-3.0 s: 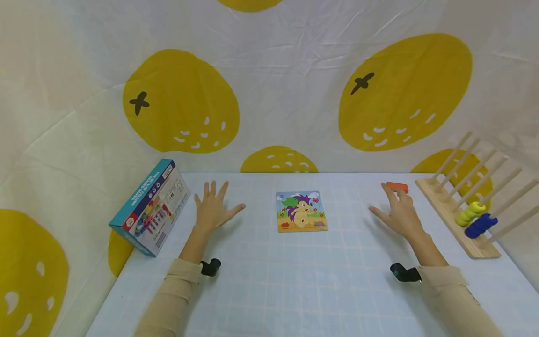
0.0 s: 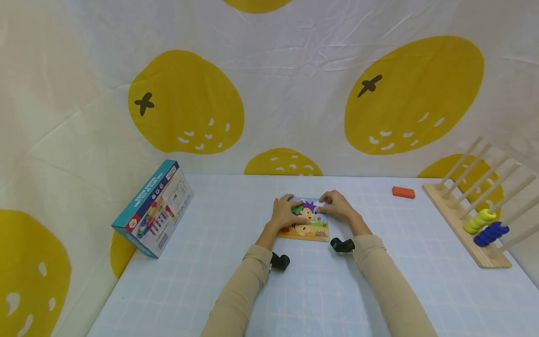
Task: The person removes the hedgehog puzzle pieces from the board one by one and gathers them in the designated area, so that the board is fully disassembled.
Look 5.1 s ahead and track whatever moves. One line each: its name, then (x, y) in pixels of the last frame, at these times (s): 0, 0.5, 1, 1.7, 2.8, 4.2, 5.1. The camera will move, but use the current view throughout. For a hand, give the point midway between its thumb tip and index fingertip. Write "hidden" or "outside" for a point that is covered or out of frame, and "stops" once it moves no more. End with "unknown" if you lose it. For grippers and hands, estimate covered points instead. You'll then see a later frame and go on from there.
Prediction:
sky corner puzzle piece with pink butterfly: (319, 205) (319, 203) (318, 197) (320, 197) (318, 198) (338, 198) (391, 212)
right hand: (318, 207) (319, 205) (320, 200) (322, 199) (320, 199) (342, 193) (401, 207)

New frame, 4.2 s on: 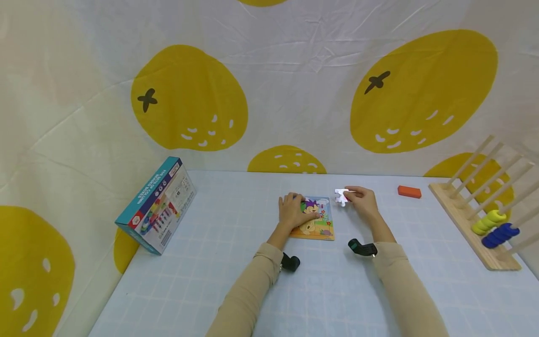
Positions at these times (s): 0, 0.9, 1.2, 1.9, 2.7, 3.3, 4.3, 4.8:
sky corner puzzle piece with pink butterfly: (342, 197) (397, 212) (394, 214) (392, 211) (394, 213) stops
right hand: (347, 191) (407, 206) (402, 209) (392, 211) (395, 210) (335, 205) (316, 216) (313, 208)

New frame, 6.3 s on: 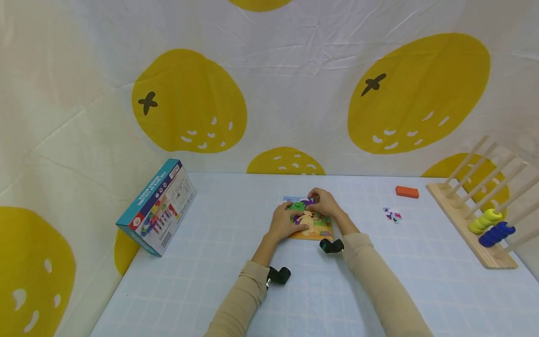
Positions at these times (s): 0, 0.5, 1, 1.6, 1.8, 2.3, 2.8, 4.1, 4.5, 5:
puzzle piece with purple spikes and green leaves: (306, 202) (306, 201) (309, 199) (344, 197) (359, 205) (366, 211) (368, 213) stops
right hand: (308, 204) (308, 204) (311, 198) (347, 195) (363, 201) (371, 209) (371, 213) (373, 213) (369, 209) (322, 206)

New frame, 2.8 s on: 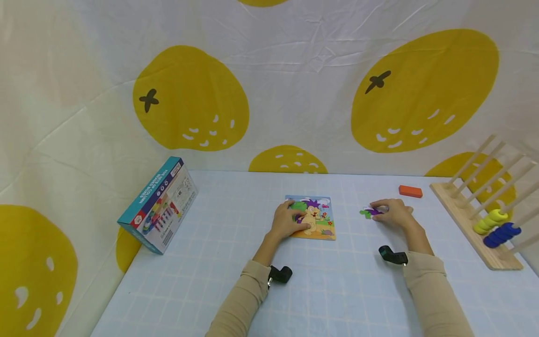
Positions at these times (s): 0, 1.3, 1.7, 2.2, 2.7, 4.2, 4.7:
sky corner puzzle piece with green leaves: (293, 200) (293, 200) (293, 200) (293, 200) (293, 200) (295, 201) (306, 192)
right hand: (374, 213) (376, 213) (371, 209) (324, 205) (302, 206) (299, 201) (310, 190)

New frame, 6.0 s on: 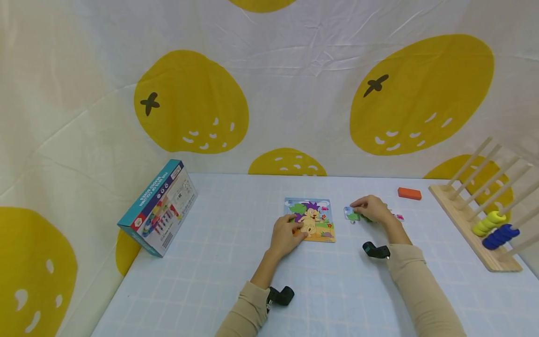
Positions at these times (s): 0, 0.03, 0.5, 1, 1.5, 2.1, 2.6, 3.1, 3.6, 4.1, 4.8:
puzzle piece with hedgehog snout and flower: (323, 218) (323, 218) (323, 218) (323, 218) (323, 218) (322, 218) (322, 217) (322, 215) (338, 214) (389, 221) (404, 233)
right hand: (354, 209) (354, 209) (350, 214) (349, 217) (336, 208) (319, 220) (321, 217) (321, 216) (337, 213) (393, 219) (411, 228)

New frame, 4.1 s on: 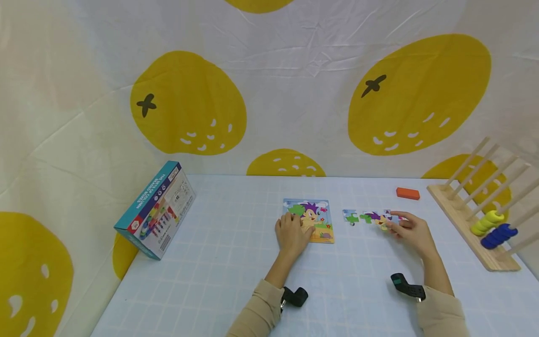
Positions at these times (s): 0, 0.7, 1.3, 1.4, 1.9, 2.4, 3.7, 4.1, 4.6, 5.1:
puzzle piece with hedgehog snout and flower: (388, 222) (403, 233) (400, 233) (400, 233) (398, 231) (398, 231) hidden (400, 231) stops
right hand: (392, 219) (410, 228) (404, 234) (404, 234) (402, 233) (402, 232) (384, 214) (336, 209) (308, 215) (304, 217)

